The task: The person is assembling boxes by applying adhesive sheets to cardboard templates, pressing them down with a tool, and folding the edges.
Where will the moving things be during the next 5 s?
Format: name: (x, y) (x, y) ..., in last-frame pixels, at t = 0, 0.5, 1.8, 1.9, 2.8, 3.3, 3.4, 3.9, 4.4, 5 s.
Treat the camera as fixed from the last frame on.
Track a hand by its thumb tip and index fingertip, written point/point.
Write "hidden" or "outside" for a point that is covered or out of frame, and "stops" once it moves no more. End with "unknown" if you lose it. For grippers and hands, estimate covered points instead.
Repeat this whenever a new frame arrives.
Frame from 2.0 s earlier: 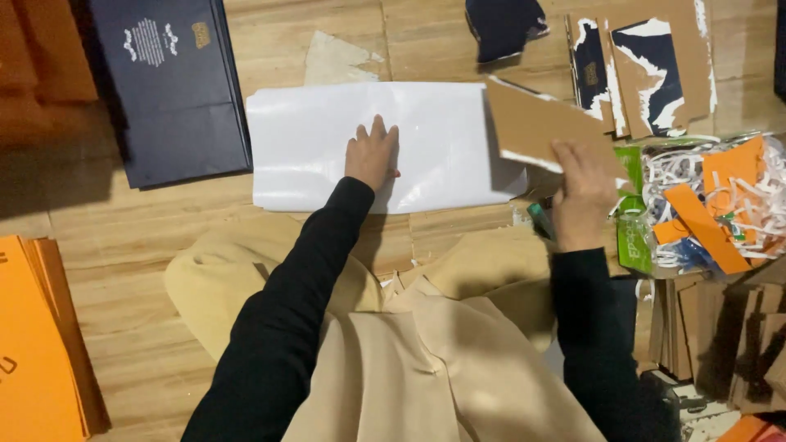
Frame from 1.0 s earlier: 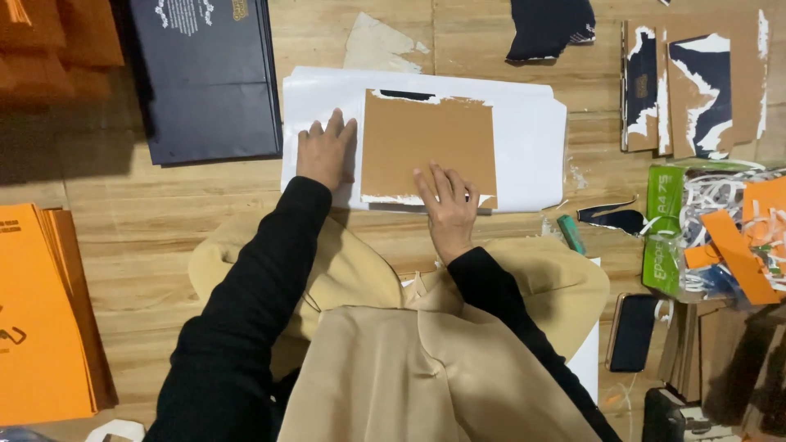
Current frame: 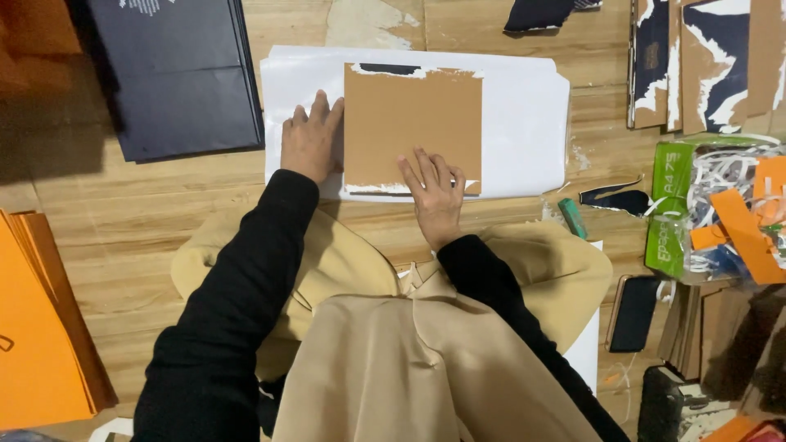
left hand: (335, 167)/(340, 101) (335, 165)/(340, 101) (330, 159)/(338, 98) (332, 161)/(338, 98) (321, 142)/(339, 98) (338, 169)/(340, 102) stops
right hand: (416, 179)/(402, 160) (417, 179)/(402, 162) (414, 182)/(402, 161) (414, 181)/(401, 162) (424, 177)/(402, 159) (435, 188)/(405, 159) (436, 188)/(405, 159) (418, 188)/(403, 159) stops

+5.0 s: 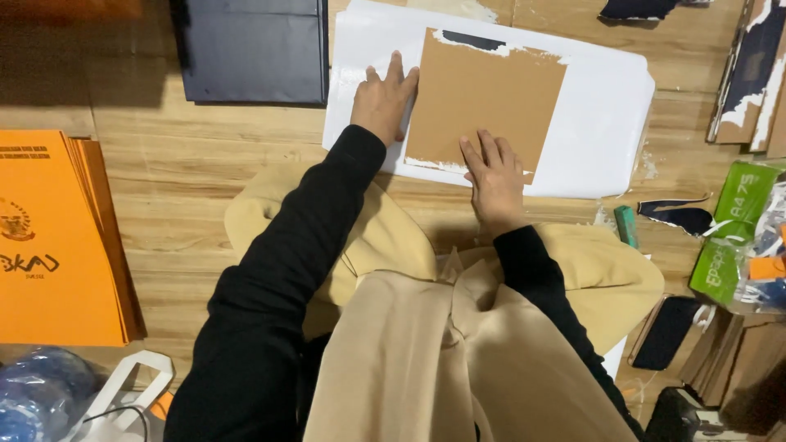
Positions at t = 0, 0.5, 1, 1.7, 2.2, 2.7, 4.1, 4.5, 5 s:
narrow cardboard panel with black strip: (777, 110) (777, 110) (777, 110) (777, 110) (777, 110) (777, 110) outside (745, 52) (595, 118)
left hand: (396, 138)/(412, 71) (409, 143)/(410, 74) (402, 140)/(424, 62) (395, 118)/(413, 58) (401, 137)/(413, 57) (399, 137)/(415, 58) (454, 138)/(495, 80) (453, 133)/(488, 84) (452, 139)/(482, 96)
right hand: (472, 170)/(464, 141) (475, 173)/(465, 141) (461, 170)/(464, 142) (428, 62)/(440, 28) (430, 64)/(438, 30) (437, 69)/(444, 28) (756, 101)/outside outside (637, 165)/(640, 149)

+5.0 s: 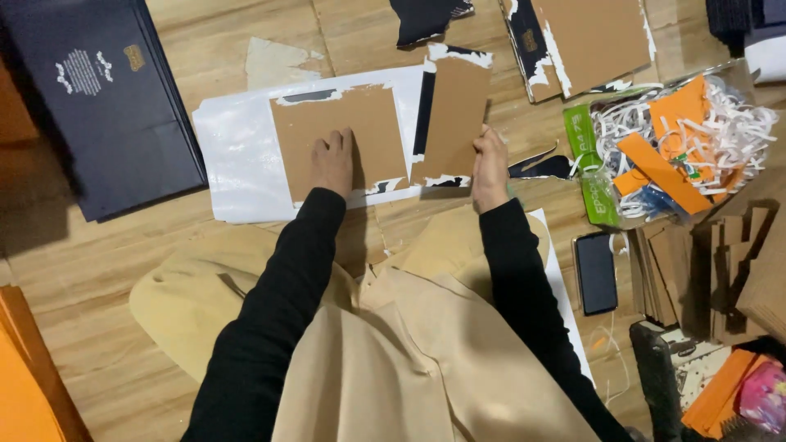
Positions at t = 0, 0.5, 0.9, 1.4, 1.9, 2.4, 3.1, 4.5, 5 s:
narrow cardboard panel with black strip: (451, 117) (434, 146) (421, 168) (460, 121) (436, 123) stops
left hand: (337, 174)/(343, 131) (403, 154)/(400, 151) (419, 144)/(423, 139) (395, 142)/(386, 109) (413, 153)/(401, 107) stops
right hand: (476, 137)/(471, 124) (461, 159)/(455, 150) (434, 163)/(436, 137) (481, 135)/(492, 105) (460, 140)/(466, 109) (456, 137)/(463, 110) stops

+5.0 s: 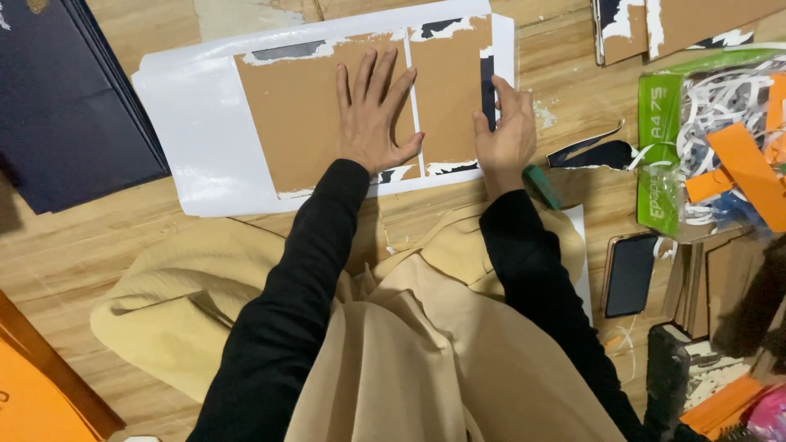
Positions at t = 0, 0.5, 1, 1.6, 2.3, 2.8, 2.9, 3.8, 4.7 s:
right hand: (480, 115)/(494, 78) (480, 115)/(494, 79) (480, 115)/(493, 79) (503, 109)/(495, 77) (492, 117)/(494, 78) (491, 116)/(493, 77) (491, 115)/(494, 77) (496, 112)/(492, 76) (472, 113)/(490, 80)

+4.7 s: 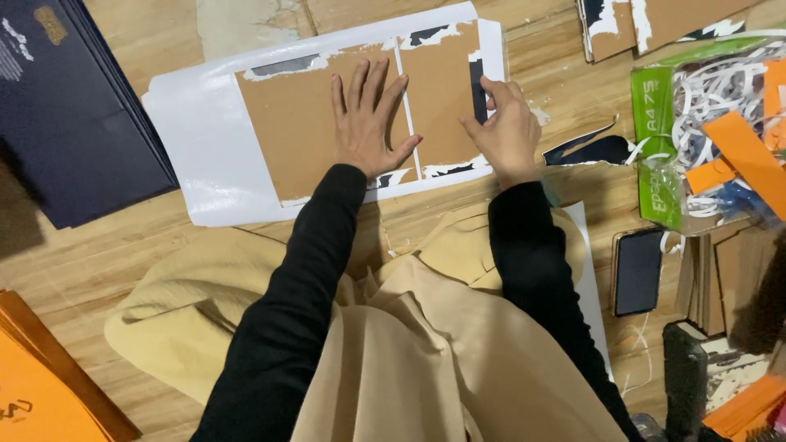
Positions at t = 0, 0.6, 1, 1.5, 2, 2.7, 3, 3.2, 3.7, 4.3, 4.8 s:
white adhesive sheet: (328, 119) (328, 119) (341, 120) (367, 113) (374, 115) stops
narrow cardboard panel with black strip: (443, 101) (449, 99) (488, 69) stops
large cardboard panel with torn white edges: (690, 17) (690, 17) (690, 17) (690, 17) (690, 17) (690, 17) (690, 17) (690, 17) (690, 17) outside outside
left hand: (421, 136)/(405, 75) (315, 179)/(300, 129) (317, 205)/(308, 157) (307, 174)/(278, 132) (183, 140)/(160, 121) (175, 165)/(145, 153) (166, 165)/(137, 151) (148, 139)/(118, 124) (173, 153)/(154, 141) (184, 167)/(179, 152) (188, 162)/(182, 149)
right hand: (466, 116)/(482, 83) (472, 137)/(470, 110) (388, 188)/(388, 161) (495, 84)/(506, 69) (591, 10)/outside (596, 48)/(628, 30) (567, 51)/(582, 35) (430, 32)/outside (630, 14)/(595, 21) outside outside

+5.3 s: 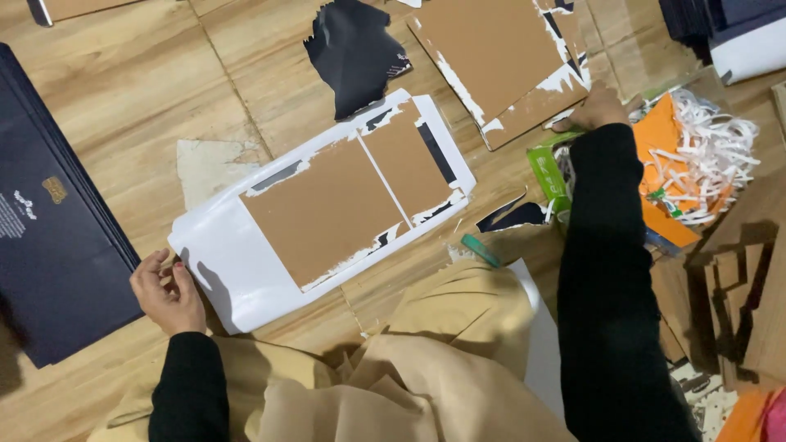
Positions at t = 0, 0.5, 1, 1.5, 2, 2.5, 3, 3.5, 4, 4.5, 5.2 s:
narrow cardboard pieces with black strip: hidden hidden (620, 14) (86, 295) (53, 438) (82, 430) stops
narrow cardboard panel with white patches: (570, 43) (581, 42) (704, 21) (210, 282) (282, 250) (265, 258) (224, 247) (240, 239) (256, 245) (235, 257) (234, 257)
left hand: (172, 264)/(166, 252) (176, 261)/(171, 248) (164, 274)/(158, 260) (155, 348)/(144, 330) outside (164, 352)/(153, 336) (233, 270)/(239, 252) (218, 264)/(233, 256) (192, 286)/(180, 271) (206, 294)/(181, 264) (225, 299)/(186, 257)
right hand: (551, 124)/(593, 91) (566, 111)/(604, 73) (679, 55)/(720, 18) (252, 338)/(260, 293) (322, 281)/(322, 263) (303, 292)/(303, 272) (227, 334)/(221, 301) (272, 247)/(276, 237) (280, 247)/(286, 232) (273, 251)/(271, 231) (271, 251)/(265, 236)

